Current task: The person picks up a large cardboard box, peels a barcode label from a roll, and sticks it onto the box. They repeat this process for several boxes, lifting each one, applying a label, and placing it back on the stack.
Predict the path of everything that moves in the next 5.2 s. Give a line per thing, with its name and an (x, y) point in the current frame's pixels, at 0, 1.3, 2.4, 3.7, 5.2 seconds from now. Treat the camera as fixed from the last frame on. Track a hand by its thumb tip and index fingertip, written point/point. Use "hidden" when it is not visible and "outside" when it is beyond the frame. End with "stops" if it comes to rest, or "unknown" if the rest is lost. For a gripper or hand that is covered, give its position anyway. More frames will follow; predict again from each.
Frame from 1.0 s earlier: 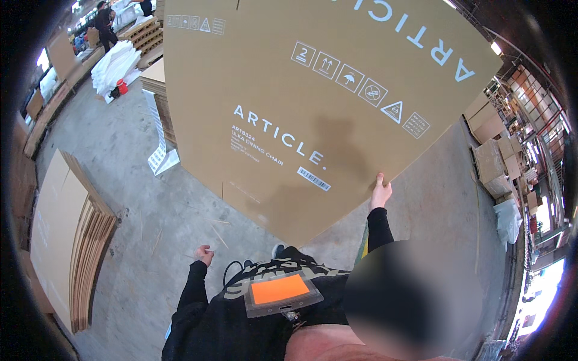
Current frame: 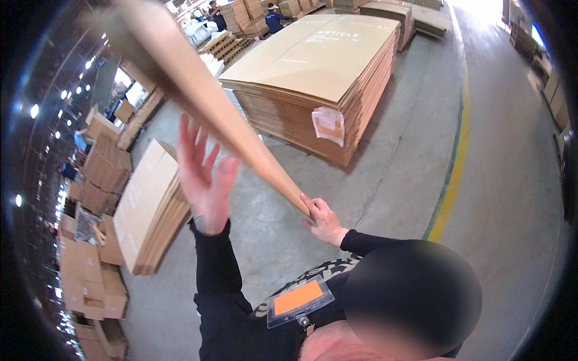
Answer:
flattened Article cardboard box: (217, 113) (150, 226) (122, 206) (147, 203) (145, 120)
left hand: (232, 157)/(186, 120) (138, 277)/(133, 268) (107, 249)/(105, 242) (134, 255)/(138, 261) (236, 129)/(235, 134)
right hand: (305, 220)/(301, 194) (267, 238)/(270, 242) (196, 228)/(197, 230) (159, 232)/(163, 236) (247, 287)/(250, 292)

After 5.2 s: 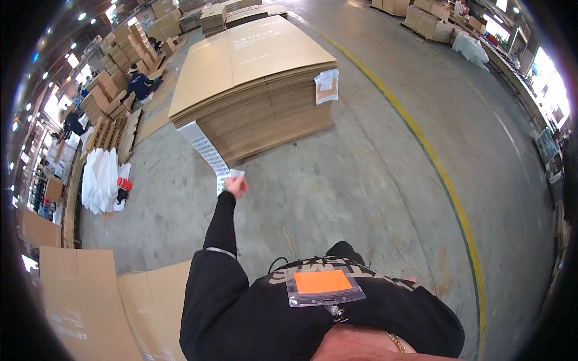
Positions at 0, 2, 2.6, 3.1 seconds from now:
flattened Article cardboard box: (253, 56) (278, 64) (265, 59) (257, 73)
left hand: (243, 175)/(246, 184) (302, 162)/(309, 165) (242, 140)/(259, 161) (245, 148)/(267, 162)
right hand: (398, 281)/(403, 280) (348, 140)/(354, 146) (309, 103)/(316, 119) (309, 109)/(313, 122)

